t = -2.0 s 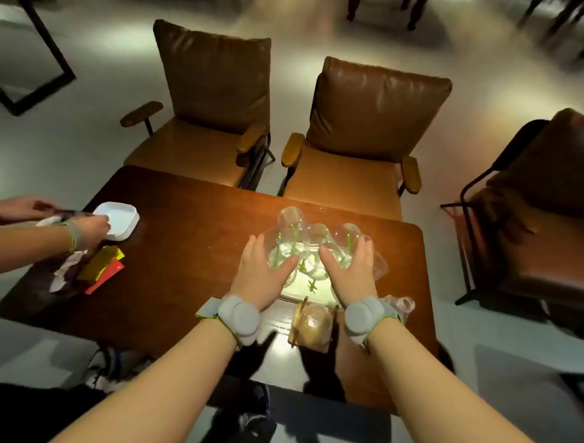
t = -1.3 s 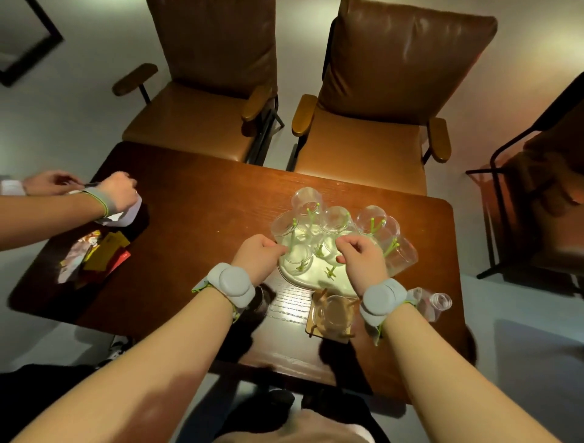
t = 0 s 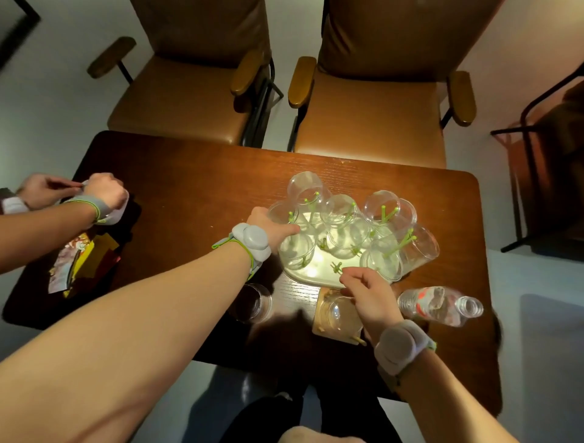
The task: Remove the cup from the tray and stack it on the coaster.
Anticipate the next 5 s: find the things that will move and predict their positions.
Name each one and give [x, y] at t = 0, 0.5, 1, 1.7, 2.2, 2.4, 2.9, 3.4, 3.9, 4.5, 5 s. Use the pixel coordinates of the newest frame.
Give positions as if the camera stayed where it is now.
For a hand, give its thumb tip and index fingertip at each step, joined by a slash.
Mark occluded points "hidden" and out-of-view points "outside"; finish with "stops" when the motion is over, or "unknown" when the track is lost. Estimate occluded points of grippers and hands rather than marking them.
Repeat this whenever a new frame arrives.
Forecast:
clear plastic cup: [285, 216] [285, 215] [296, 208] [349, 288] [357, 310] [357, 312] [353, 308] [349, 311] [347, 320] stops
left hand: [299, 229]/[283, 231] [302, 231]/[280, 215] [314, 232]/[285, 198] [371, 322]/[339, 260] [345, 327]/[342, 288] [344, 330]/[346, 295] [333, 323]/[340, 294] [329, 327]/[336, 299] [342, 348]/[344, 310] [336, 356]/[334, 315] [339, 340]/[336, 317]
right hand: [341, 275]/[339, 272] [347, 275]/[344, 272] [362, 262]/[355, 258] [391, 296]/[373, 287] [398, 308]/[374, 302] [396, 306]/[373, 303] [403, 305]/[375, 303] [398, 304]/[367, 303] [380, 313]/[360, 309] [363, 320]/[357, 316] [376, 326]/[366, 319]

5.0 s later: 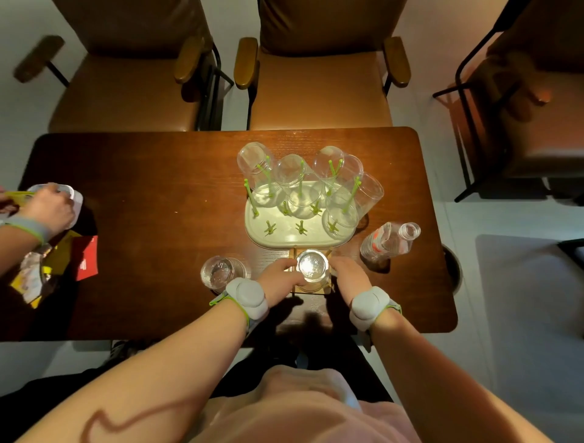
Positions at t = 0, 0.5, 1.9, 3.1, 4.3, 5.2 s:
clear plastic cup: [257, 167] [257, 167] [260, 159] [257, 179] [306, 256] [312, 260]
left hand: [305, 281]/[302, 265] [281, 242]/[286, 234] [262, 171]/[253, 134] [281, 193]/[243, 151] [305, 276]/[288, 240] [312, 281]/[299, 247]
right hand: [335, 264]/[328, 262] [325, 249]/[322, 242] [343, 232]/[340, 224] [336, 225]/[328, 217] [345, 263]/[327, 247] [338, 265]/[324, 251]

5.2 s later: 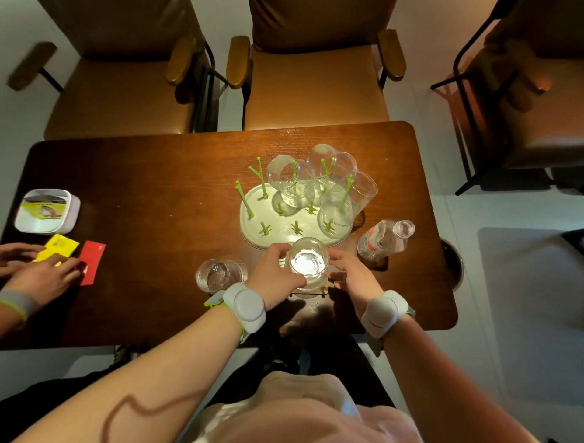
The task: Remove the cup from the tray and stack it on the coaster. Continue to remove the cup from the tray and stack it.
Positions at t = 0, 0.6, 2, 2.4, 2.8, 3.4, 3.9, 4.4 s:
clear plastic cup: [288, 178] [288, 178] [298, 174] [294, 173] [290, 161] [285, 169] [299, 228] [309, 245]
left hand: [306, 282]/[293, 248] [305, 287]/[298, 252] [286, 191]/[285, 155] [293, 190]/[282, 158] [292, 178]/[288, 139] [288, 193]/[276, 137] [307, 248]/[286, 197] [292, 267]/[292, 226]
right hand: [332, 266]/[319, 251] [324, 272]/[310, 268] [349, 244]/[344, 235] [355, 243]/[351, 235] [347, 239]/[344, 230] [333, 225]/[329, 214] [330, 247]/[324, 216] [337, 257]/[329, 230]

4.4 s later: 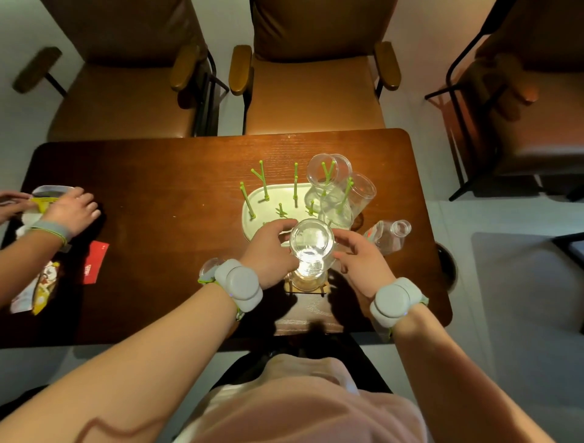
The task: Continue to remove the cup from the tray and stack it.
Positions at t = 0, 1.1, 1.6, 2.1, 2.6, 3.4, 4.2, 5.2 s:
clear plastic cup: [311, 242] [307, 265] stops
clear plastic cup: [356, 196] [356, 196] [356, 196] [356, 196] [356, 196] [356, 196] [363, 189] [364, 171]
left hand: [295, 263]/[295, 224] [290, 290]/[292, 245] [296, 289]/[294, 247] [297, 296]/[298, 253] [293, 268]/[289, 247] [340, 202]/[344, 195] [358, 202]/[355, 179] [374, 181]/[359, 140]
right hand: [337, 254]/[329, 229] [337, 283]/[325, 251] [325, 276]/[325, 259] [326, 286]/[319, 263] [336, 272]/[332, 257] [373, 244]/[368, 247] [393, 257]/[389, 259] [383, 247]/[377, 248]

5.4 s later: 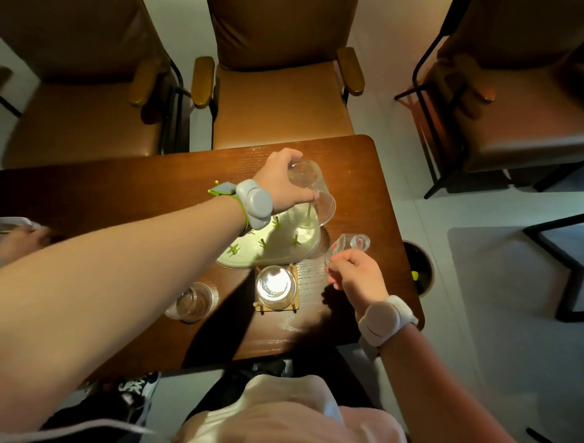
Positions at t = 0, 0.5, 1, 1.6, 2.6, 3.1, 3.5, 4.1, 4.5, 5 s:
clear plastic cup: [308, 186] [265, 227] [252, 253] [270, 275] [273, 280] [274, 284] stops
left hand: [320, 193]/[300, 153] [274, 238]/[255, 198] [262, 265]/[239, 224] [248, 276]/[252, 263] [261, 301]/[256, 279] [266, 306]/[266, 282] [252, 289]/[251, 280] [217, 274]/[223, 272] [207, 261]/[213, 257] [202, 265]/[209, 260]
right hand: [332, 265]/[329, 268] [310, 257]/[302, 251] [287, 273]/[275, 250] [283, 274]/[284, 260] [284, 297]/[284, 268] [281, 304]/[279, 272] [290, 280]/[288, 284] [286, 214]/[284, 218] [276, 189]/[297, 155] [278, 210]/[287, 172]

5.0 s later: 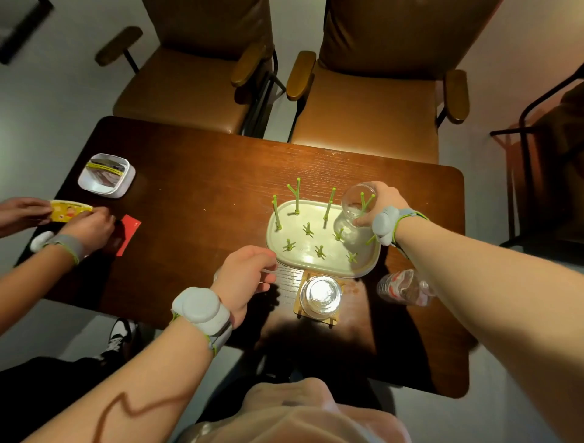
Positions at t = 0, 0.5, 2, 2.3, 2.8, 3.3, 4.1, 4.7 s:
clear plastic cup: [361, 206] [359, 202] [340, 292] [335, 296] [327, 297] [323, 297] [323, 300] [319, 302]
left hand: [269, 258]/[276, 256] [266, 262]/[272, 260] [309, 288]/[314, 274] [316, 293]/[316, 280] [315, 294]/[314, 285] [311, 295]/[309, 285] [310, 308]/[312, 287] [298, 281]/[302, 271]
right hand: [349, 224]/[368, 188] [349, 214]/[370, 185] [320, 302]/[357, 271] [308, 310]/[349, 273] [313, 321]/[333, 287] [333, 315]/[343, 293] [334, 324]/[340, 293] [341, 296]/[331, 286]

